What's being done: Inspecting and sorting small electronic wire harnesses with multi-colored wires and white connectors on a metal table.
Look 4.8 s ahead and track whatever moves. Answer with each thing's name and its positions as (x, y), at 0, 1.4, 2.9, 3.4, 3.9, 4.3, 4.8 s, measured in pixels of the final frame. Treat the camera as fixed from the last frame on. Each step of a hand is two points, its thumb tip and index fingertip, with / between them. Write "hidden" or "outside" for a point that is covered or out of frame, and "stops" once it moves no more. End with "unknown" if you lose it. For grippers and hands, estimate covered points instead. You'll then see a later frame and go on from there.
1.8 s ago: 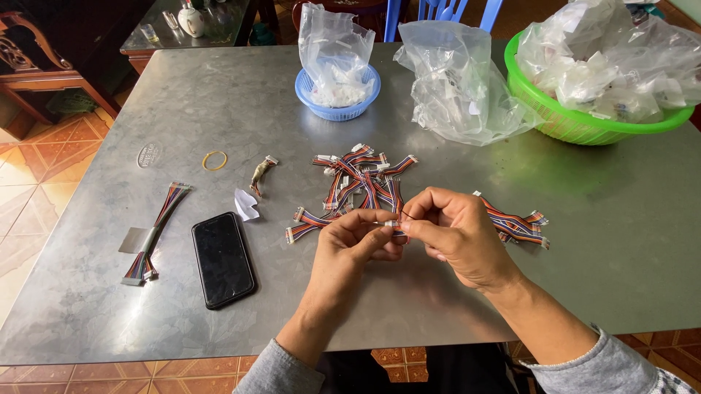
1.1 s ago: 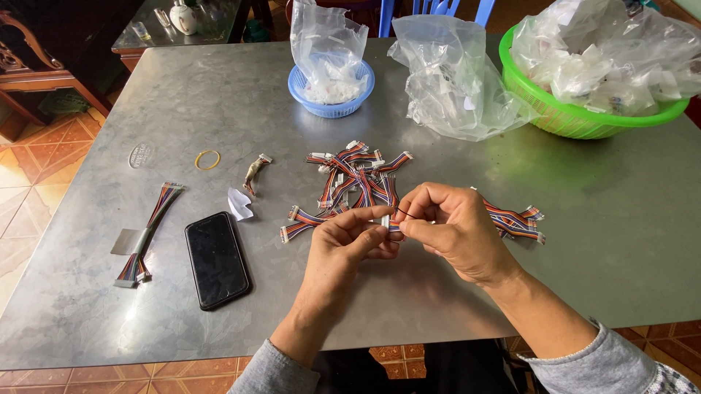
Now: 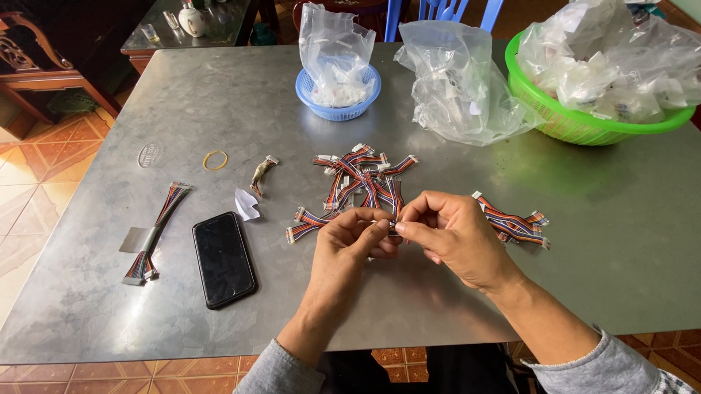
multicolored wire harness with white connectors: (396, 229) (401, 229) (410, 228) (463, 219) (469, 221) stops
left hand: (386, 223)/(392, 216) (388, 232)/(395, 217) (367, 250)/(367, 246) (396, 250)/(399, 238) (379, 243)/(386, 232) (370, 245)/(373, 228) (365, 231)/(372, 230)
right hand: (398, 231)/(404, 232) (402, 232)/(409, 235) (396, 237)/(406, 230) (432, 233)/(439, 213) (413, 228)/(420, 215) (402, 237)/(405, 225) (383, 248)/(384, 242)

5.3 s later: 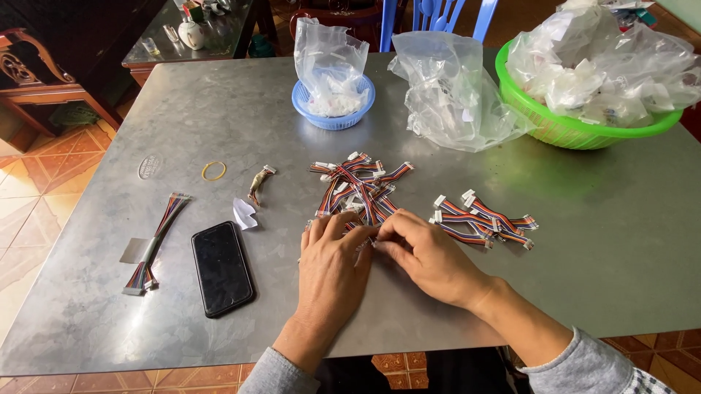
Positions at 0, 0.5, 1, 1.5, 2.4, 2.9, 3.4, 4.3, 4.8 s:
multicolored wire harness with one bare end: hidden hidden (350, 237) (342, 243) (369, 223) (395, 220) (402, 224) (398, 222) (415, 215)
left hand: (369, 244)/(377, 232) (347, 238)/(360, 214) (325, 232)/(338, 202) (328, 246)/(340, 233) (370, 233)/(365, 222) (385, 243)/(388, 244) (401, 248)/(399, 245) (390, 238)/(392, 239) (395, 245)/(401, 238)
right hand: (382, 243)/(384, 245) (400, 225)/(398, 226) (409, 226)/(406, 227) (419, 230)/(411, 226) (386, 235)/(384, 221) (411, 206)/(417, 227) (388, 235)/(394, 237) (386, 235)/(395, 241) (399, 211)/(397, 214)

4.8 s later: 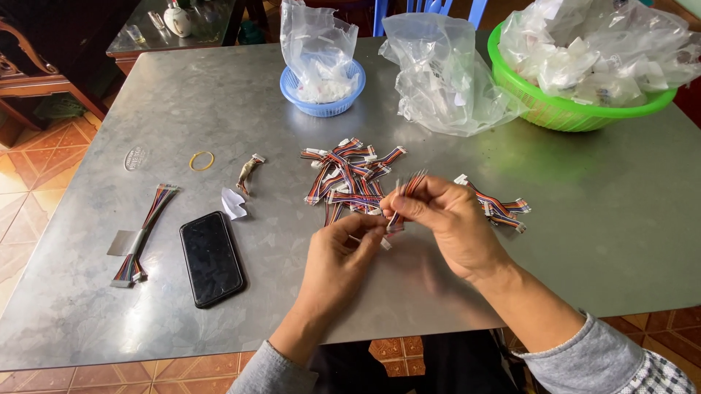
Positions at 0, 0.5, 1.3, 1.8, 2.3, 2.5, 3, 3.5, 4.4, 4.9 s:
multicolored wire harness with one bare end: (403, 199) (410, 198) (400, 213) (402, 214) (391, 221) (390, 218) (399, 213) (396, 213) stops
small white connector housing: (386, 244) (377, 232) (365, 212) (367, 214) (366, 220) (365, 220) (376, 220) stops
left hand: (384, 231)/(391, 224) (386, 248)/(384, 241) (362, 214)/(371, 200) (367, 219)/(375, 200) (373, 230)/(372, 210) (373, 230)/(373, 212) (376, 221)/(377, 220) (374, 226)/(379, 207) (374, 228)/(377, 209) (375, 221)/(375, 221)
right hand: (387, 196)/(386, 199) (398, 209)/(399, 209) (384, 228)/(390, 225) (389, 228)/(395, 226) (376, 237)/(384, 232) (381, 231)/(385, 231) (379, 224)/(383, 220) (388, 226)/(398, 225) (385, 228)/(394, 228) (385, 229)/(391, 230)

